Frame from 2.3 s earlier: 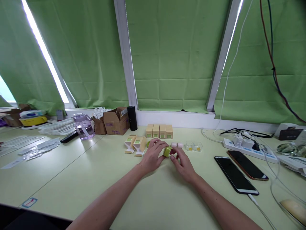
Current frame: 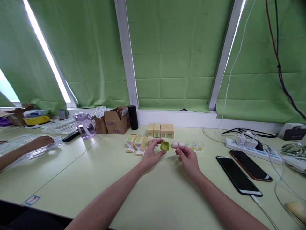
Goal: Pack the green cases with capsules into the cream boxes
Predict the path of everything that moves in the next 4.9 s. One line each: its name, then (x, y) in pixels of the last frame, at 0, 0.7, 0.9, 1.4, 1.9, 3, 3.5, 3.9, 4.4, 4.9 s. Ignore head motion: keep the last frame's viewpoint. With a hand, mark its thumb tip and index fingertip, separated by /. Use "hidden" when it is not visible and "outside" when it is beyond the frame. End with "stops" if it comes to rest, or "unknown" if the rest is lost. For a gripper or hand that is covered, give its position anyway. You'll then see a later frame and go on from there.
green square case base: (165, 146) (166, 148) (166, 148) (168, 149) (170, 152) stops
small gold metal loop: (175, 148) (177, 149) (177, 149) (175, 150) (173, 151) (174, 155) (173, 155) (172, 153) (170, 151) (169, 152)
left hand: (165, 150)/(164, 142) (166, 152)/(165, 143) (166, 153)/(165, 143) (168, 155)/(167, 145) (171, 158)/(170, 148) (174, 162)/(173, 150) (173, 161)/(172, 150) (172, 160)/(171, 148) (170, 150)/(170, 150) (171, 150)/(169, 153)
right hand: (177, 148)/(175, 150) (178, 148)/(178, 147) (176, 150)/(177, 147) (175, 152)/(173, 150) (177, 153)/(172, 151) (177, 154)/(173, 156) (177, 156)/(171, 152) (176, 159)/(170, 147) (177, 155)/(173, 146) (177, 157)/(172, 148)

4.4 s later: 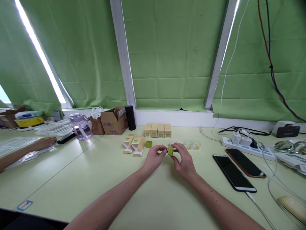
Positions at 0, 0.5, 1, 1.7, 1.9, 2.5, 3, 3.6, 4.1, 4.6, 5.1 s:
left hand: (167, 150)/(167, 150) (168, 150)/(167, 153) (168, 150)/(166, 153) (167, 150)/(166, 153) (167, 150)/(166, 153) (168, 149)/(166, 153) (168, 149)/(165, 152) (167, 149)/(165, 151) (163, 148)/(162, 146) (166, 157)/(169, 147) (166, 155)/(168, 147)
right hand: (174, 155)/(170, 145) (174, 157)/(169, 148) (174, 157)/(169, 148) (175, 157)/(169, 148) (174, 157)/(169, 148) (174, 157)/(169, 147) (175, 156)/(169, 147) (175, 156)/(170, 147) (175, 156)/(169, 145) (174, 156)/(167, 151) (174, 156)/(165, 151)

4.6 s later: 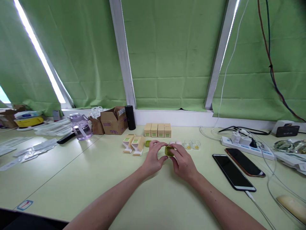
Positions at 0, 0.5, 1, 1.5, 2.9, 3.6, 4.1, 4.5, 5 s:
green square case base: (169, 151) (168, 150) (169, 150) (169, 149) (169, 154) (161, 145) stops
left hand: (166, 157)/(169, 146) (165, 155)/(168, 146) (166, 155)/(168, 146) (166, 155)/(168, 145) (166, 157)/(171, 150) (163, 151)/(159, 142) stops
right hand: (174, 156)/(167, 151) (174, 156)/(165, 151) (174, 155)/(166, 151) (173, 154)/(167, 150) (174, 149)/(172, 155) (176, 147)/(172, 143) (172, 143)/(169, 140) (178, 142)/(176, 144) (172, 149)/(174, 145)

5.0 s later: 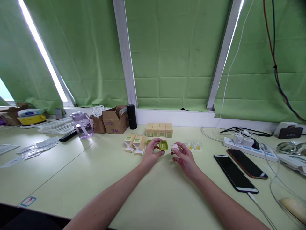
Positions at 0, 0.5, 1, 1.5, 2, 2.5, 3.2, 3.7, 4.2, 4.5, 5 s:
green square case base: (163, 146) (163, 146) (164, 146) (166, 149) (168, 149) (168, 150) (168, 151) (169, 151) (168, 148) (167, 148) (168, 151)
left hand: (166, 152)/(162, 141) (165, 152)/(163, 142) (164, 152)/(164, 142) (165, 155)/(168, 144) (168, 155)/(170, 145) (169, 156)/(170, 144) (169, 156)/(171, 145) (171, 157)/(172, 146) (171, 152)/(170, 142) (167, 148)/(169, 143) (170, 149)/(174, 148)
right hand: (174, 149)/(176, 145) (172, 154)/(174, 148) (173, 149)/(174, 145) (172, 148)/(170, 148) (173, 148)/(171, 152) (173, 148)/(171, 153) (172, 148)/(171, 155) (173, 147)/(172, 155) (176, 146)/(173, 156) (173, 151)/(174, 144) (172, 155)/(168, 147)

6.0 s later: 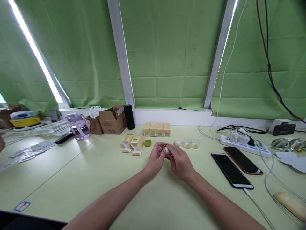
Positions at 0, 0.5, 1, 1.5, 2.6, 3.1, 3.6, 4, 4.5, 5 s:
green square case base: (165, 149) (165, 148) (164, 149) (164, 149) (168, 147) (168, 148) (167, 153) (166, 148) (162, 143) (159, 141)
small gold metal loop: hidden hidden hidden hidden (167, 152) (168, 152) (166, 155) (163, 149) (157, 145) hidden
pale pink capsule: (167, 150) (168, 150) (167, 152) (167, 151) (171, 145) (171, 146) (170, 150) (168, 148) (165, 145) (162, 143)
clear cover with yellow label: (186, 144) (186, 144) (186, 144) (186, 144) (186, 144) (186, 144) (186, 144) (186, 144) (186, 145) (168, 157)
left hand: (168, 148)/(167, 146) (168, 148)/(167, 145) (170, 151)/(168, 146) (170, 151)/(169, 146) (163, 145)/(162, 142) (164, 154)/(169, 144) (162, 154)/(169, 148) (165, 152)/(166, 143) (164, 146)/(162, 141) (160, 141)/(162, 143)
right hand: (169, 153)/(164, 145) (170, 154)/(165, 145) (170, 153)/(165, 145) (170, 153)/(164, 145) (171, 147)/(173, 144) (173, 145)/(171, 146) (170, 147)/(169, 150) (178, 143)/(177, 143) (191, 146)/(186, 147) (171, 161)/(166, 155)

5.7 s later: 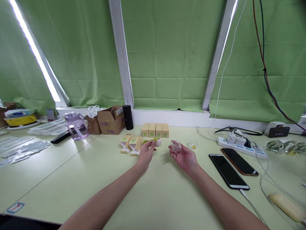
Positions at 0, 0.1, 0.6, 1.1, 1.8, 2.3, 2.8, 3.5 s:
green square case base: (155, 141) (155, 140) (156, 142) (159, 142) (162, 146) (163, 147) (163, 150) (166, 147)
small gold metal loop: hidden hidden hidden (155, 142) (159, 145) (159, 145) (160, 146) (165, 144)
pale pink capsule: (158, 142) (158, 142) (160, 143) (161, 145) (164, 150) (165, 151) (165, 153) (166, 151)
clear cover with yellow label: (176, 147) (176, 146) (171, 149) (167, 150) (167, 152) (166, 153) (166, 155) (166, 152)
left hand: (156, 140)/(158, 144) (156, 140)/(158, 143) (156, 141)/(159, 145) (160, 143)/(161, 144) (164, 146)/(164, 147) (164, 148)/(164, 147) (165, 150)/(165, 149) (164, 149)/(163, 145)
right hand: (179, 144)/(173, 142) (180, 144)/(174, 142) (173, 147)/(172, 142) (167, 152)/(168, 145) (169, 151)/(168, 146) (169, 152)/(167, 147) (166, 155)/(167, 149) (165, 154)/(168, 146)

